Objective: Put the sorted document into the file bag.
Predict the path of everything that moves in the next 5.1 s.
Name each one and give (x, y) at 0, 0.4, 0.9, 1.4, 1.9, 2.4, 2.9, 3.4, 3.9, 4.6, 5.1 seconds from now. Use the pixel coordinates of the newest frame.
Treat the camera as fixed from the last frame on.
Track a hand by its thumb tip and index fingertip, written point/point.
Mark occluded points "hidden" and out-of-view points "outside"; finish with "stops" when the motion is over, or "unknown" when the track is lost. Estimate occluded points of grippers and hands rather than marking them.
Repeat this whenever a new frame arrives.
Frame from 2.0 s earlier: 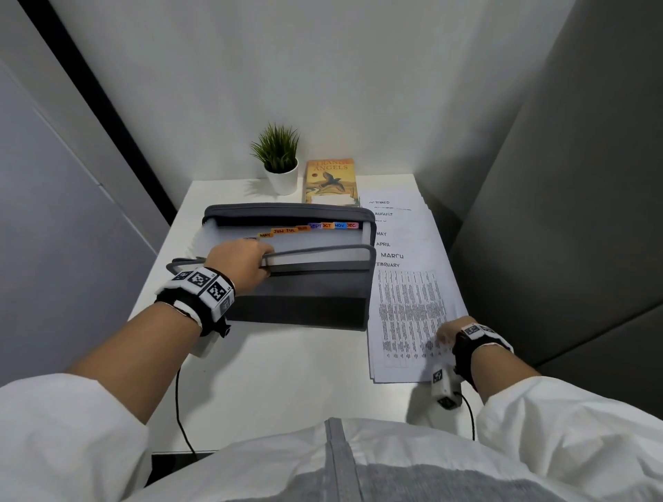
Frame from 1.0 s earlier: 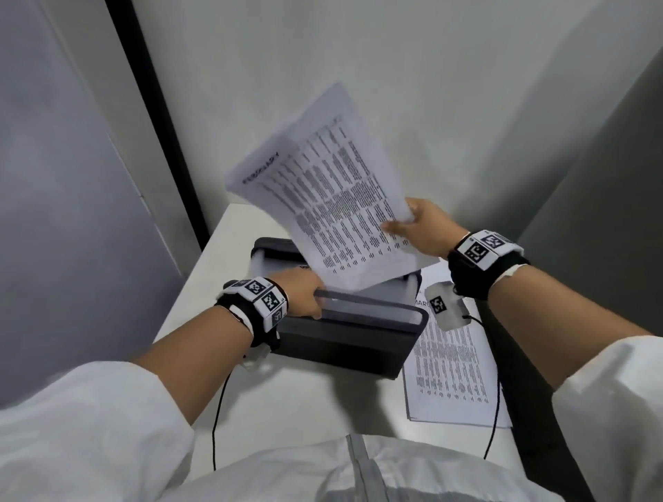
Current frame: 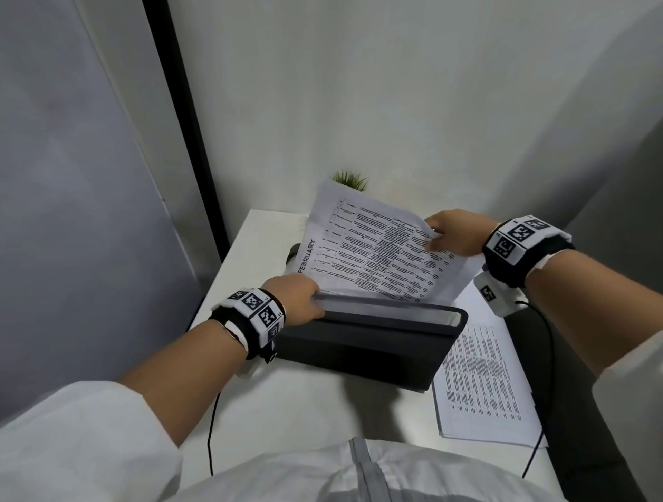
gray accordion file bag: (363, 329) (359, 325) (359, 319) (361, 318) (368, 319) (369, 322) (371, 321) (370, 319) (374, 321) (366, 327) (359, 320)
February printed sheet: (381, 254) (354, 275) hidden hidden hidden hidden hidden hidden hidden hidden hidden
March printed sheet: (482, 371) (482, 371) (482, 371) (482, 371) (482, 371) (482, 371) (484, 375) (485, 371) (501, 177) (376, 256) hidden
left hand: (323, 309)/(311, 302) (322, 303)/(307, 296) (323, 307)/(312, 292) (330, 313)/(325, 287) (358, 318)/(348, 307) (358, 318)/(348, 305) (360, 315)/(354, 305) (364, 314)/(352, 301) (366, 325)/(354, 309) (336, 315)/(322, 292) (330, 316)/(326, 293)
right hand: (427, 246)/(421, 242) (397, 273)/(390, 270) (397, 290)/(391, 295) (397, 289)/(399, 298) (480, 292)/(475, 301) (515, 425)/(533, 428) (512, 422)/(523, 413) (505, 392)/(517, 391) (527, 226)/(524, 220) (427, 251)/(422, 248) (402, 285)/(401, 292)

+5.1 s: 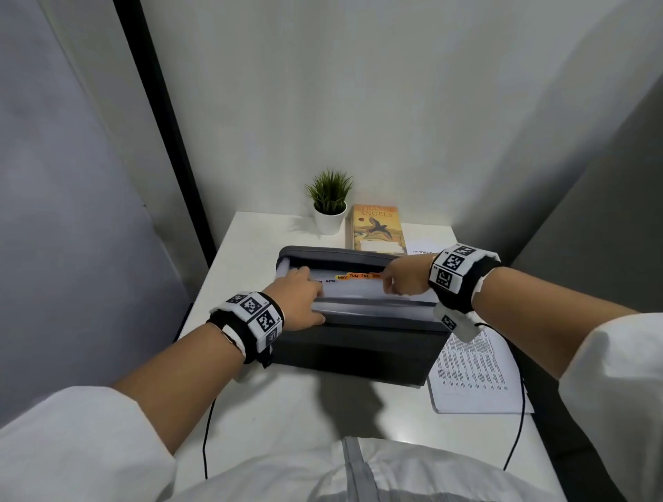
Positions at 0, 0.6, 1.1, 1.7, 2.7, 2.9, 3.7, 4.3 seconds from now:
gray accordion file bag: (354, 319) (354, 317) (365, 316) (368, 318) (370, 320) (369, 320) (357, 325) (353, 320)
April printed sheet: (472, 364) (472, 364) (472, 364) (492, 352) (516, 165) (422, 175) (365, 261) hidden
left hand: (326, 316)/(321, 294) (338, 316)/(338, 289) (346, 307)/(341, 298) (347, 307)/(343, 301) (350, 322)/(343, 306) (349, 324)/(343, 311) (326, 311)/(312, 291) (322, 315)/(318, 295)
right hand: (395, 282)/(395, 289) (386, 288)/(397, 296) (508, 354)/(512, 358) (508, 390)/(518, 396) (511, 212)/(508, 208) (446, 216)/(448, 214) (412, 255)/(401, 251) (390, 288)/(384, 287)

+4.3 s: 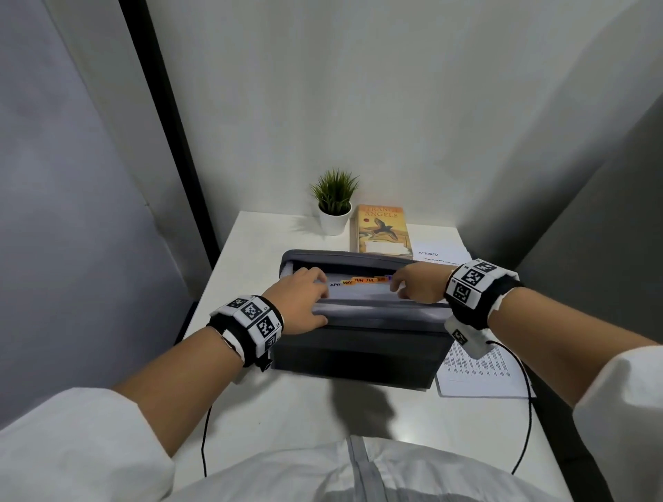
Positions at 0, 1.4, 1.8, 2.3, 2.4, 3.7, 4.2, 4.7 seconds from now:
gray accordion file bag: (360, 323) (373, 322) (376, 321) (378, 324) (377, 323) (370, 333) (368, 323) (364, 322)
May printed sheet: (479, 364) (479, 364) (479, 364) (483, 339) (482, 339) (387, 261) (371, 293) hidden
left hand: (329, 318)/(325, 298) (365, 316)/(357, 306) (368, 314)/(358, 300) (366, 319)/(357, 308) (367, 321)/(356, 311) (347, 322)/(330, 296) (338, 319)/(325, 296) (337, 319)/(327, 301)
right hand: (399, 291)/(392, 290) (490, 282)/(485, 287) (520, 382)/(527, 389) (498, 371)/(502, 369) (493, 362)/(494, 362) (434, 255)/(433, 254) (410, 285)/(400, 288) (403, 294)/(398, 297)

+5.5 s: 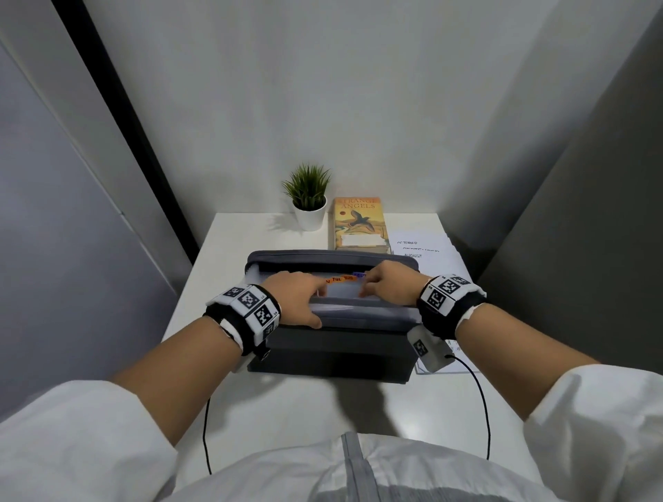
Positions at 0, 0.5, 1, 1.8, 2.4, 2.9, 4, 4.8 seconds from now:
June printed sheet: (448, 347) (448, 347) (520, 299) (549, 235) (339, 203) (339, 245) hidden hidden
left hand: (323, 323)/(322, 294) (328, 306)/(330, 291) (326, 307)/(326, 290) (328, 314)/(328, 298) (332, 323)/(328, 311) (319, 313)/(295, 298) (311, 328)/(295, 310) (310, 325)/(307, 295)
right hand: (361, 288)/(362, 298) (488, 330)/(494, 335) (481, 339)/(489, 349) (483, 268)/(486, 267) (389, 230)/(390, 230) (390, 239)/(386, 236) (340, 287)/(347, 284) (353, 291)/(361, 295)

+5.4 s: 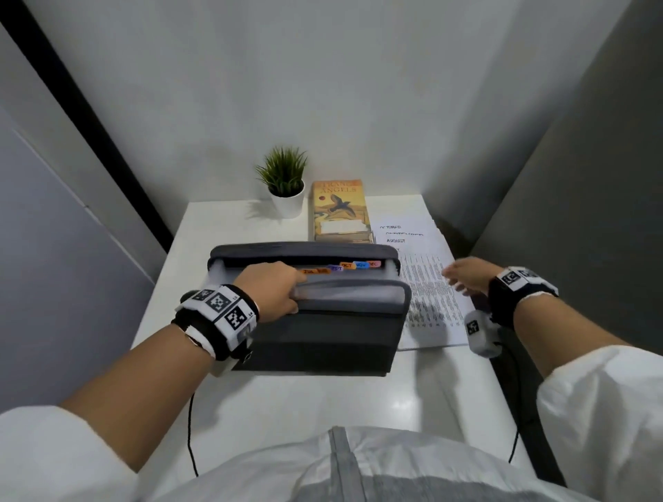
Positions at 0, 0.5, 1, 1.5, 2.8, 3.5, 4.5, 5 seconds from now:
gray accordion file bag: (309, 311) (318, 282) (321, 282) (323, 284) (309, 297) (309, 291) (306, 289) (310, 287)
July printed sheet: (430, 298) (430, 298) (441, 287) (453, 177) (293, 243) (270, 258) hidden hidden
left hand: (299, 305)/(292, 294) (306, 282)/(300, 275) (306, 283)/(302, 275) (308, 290)/(308, 278) (277, 295)/(261, 277) (275, 297)/(260, 285) (275, 295)/(263, 281) (293, 296)/(290, 263)
right hand: (443, 275)/(446, 282) (473, 325)/(479, 332) (450, 304)/(455, 305) (467, 205)/(468, 207) (355, 220)/(350, 222) (324, 252)/(331, 248) (342, 255)/(343, 253) (338, 255)/(351, 264)

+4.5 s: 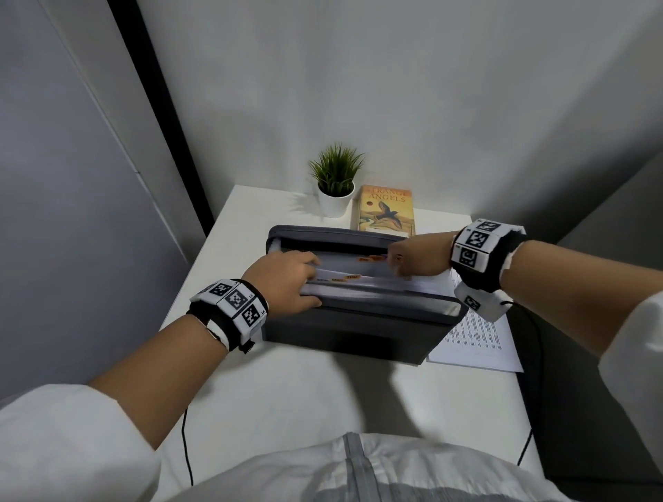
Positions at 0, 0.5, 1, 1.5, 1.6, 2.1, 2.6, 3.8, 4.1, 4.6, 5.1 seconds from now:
August printed sheet: (479, 331) (479, 331) (479, 331) (479, 331) (481, 309) (477, 302) (485, 141) (361, 258) (359, 261) (372, 280) hidden
left hand: (322, 301)/(310, 283) (340, 305)/(340, 270) (350, 292)/(343, 281) (352, 292)/(347, 272) (352, 292)/(347, 271) (351, 293)/(350, 271) (351, 303)/(343, 289) (349, 307)/(318, 288) (350, 305)/(309, 295) (347, 305)/(326, 287) (344, 306)/(328, 283)
right hand: (396, 271)/(396, 269) (394, 272)/(403, 282) (487, 272)/(487, 281) (507, 353)/(508, 363) (499, 340)/(502, 349) (490, 324)/(502, 328) (499, 195)/(501, 198) (391, 242)/(390, 246) (395, 243)/(390, 242) (376, 265)/(386, 266) (372, 274)/(378, 274)

